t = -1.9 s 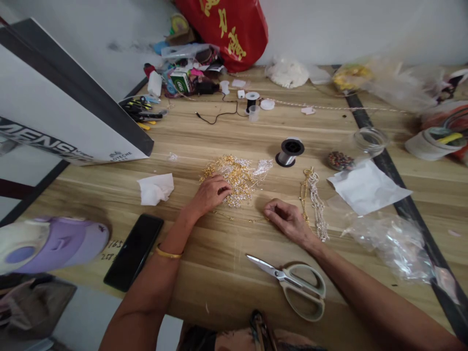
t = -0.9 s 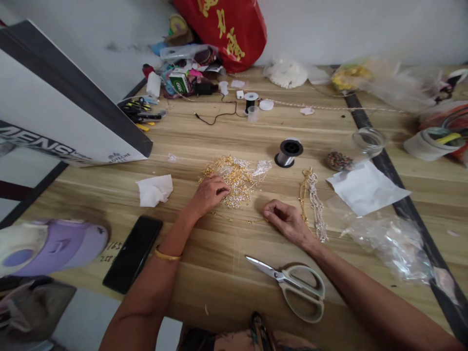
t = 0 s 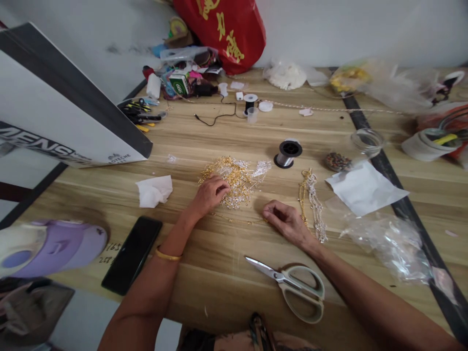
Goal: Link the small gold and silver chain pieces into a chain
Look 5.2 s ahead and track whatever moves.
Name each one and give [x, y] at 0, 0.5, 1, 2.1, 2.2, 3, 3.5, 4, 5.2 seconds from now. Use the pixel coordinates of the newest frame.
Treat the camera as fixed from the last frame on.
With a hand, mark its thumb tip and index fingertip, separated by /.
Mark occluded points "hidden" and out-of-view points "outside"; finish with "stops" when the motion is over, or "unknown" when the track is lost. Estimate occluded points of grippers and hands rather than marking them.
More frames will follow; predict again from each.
small gold and silver chain pieces: [229, 189] [228, 190] [229, 190] [231, 191] [231, 191] [218, 195] [222, 189] [217, 191] [229, 196]
left hand: [229, 189]/[229, 191] [228, 190]/[227, 192] [230, 191]/[231, 192] [233, 192]/[233, 194] [233, 192]/[233, 194] [217, 196]/[217, 198] [222, 190]/[224, 191] [216, 193]/[217, 193] [229, 197]/[230, 200]

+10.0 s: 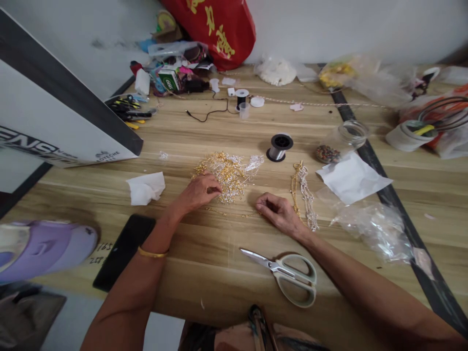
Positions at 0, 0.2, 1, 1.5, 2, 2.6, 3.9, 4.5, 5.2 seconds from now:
small gold and silver chain pieces: [221, 191] [222, 192] [224, 192] [223, 191] [224, 194] [222, 189] [225, 186] [238, 183] [232, 185]
left hand: [221, 192]/[221, 194] [223, 194]/[223, 196] [225, 193]/[224, 195] [222, 192]/[223, 195] [224, 194]/[224, 196] [222, 190]/[223, 192] [226, 187]/[226, 188] [237, 183]/[238, 184] [232, 185]/[233, 188]

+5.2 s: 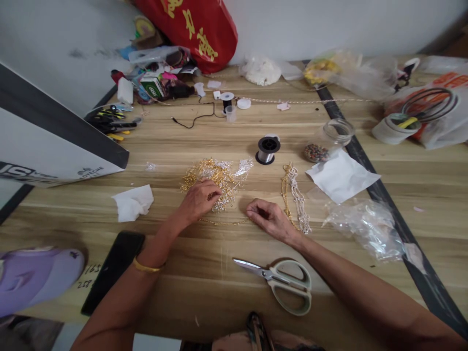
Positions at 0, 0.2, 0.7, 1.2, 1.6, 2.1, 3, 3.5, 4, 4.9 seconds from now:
left hand: [221, 194]/[222, 197] [225, 193]/[226, 194] [226, 192]/[227, 196] [221, 192]/[221, 194] [219, 192]/[220, 192] [229, 197]/[229, 197] [221, 190]/[224, 192] [223, 190]/[223, 194] [222, 191]/[224, 192] [210, 193]/[215, 197]

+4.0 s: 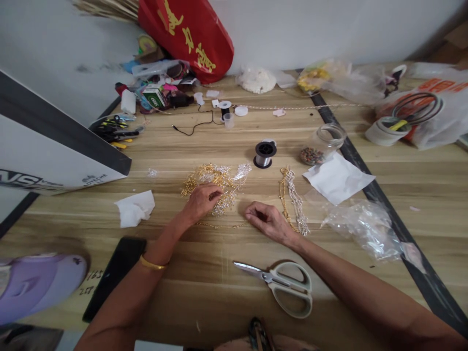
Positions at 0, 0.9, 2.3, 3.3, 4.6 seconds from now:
small gold and silver chain pieces: [222, 194] [212, 199] [216, 191] [212, 195] [218, 194]
left hand: [221, 195]/[224, 196] [210, 197]/[215, 201] [216, 192]/[218, 193] [211, 196]/[213, 197] [219, 195]/[220, 196]

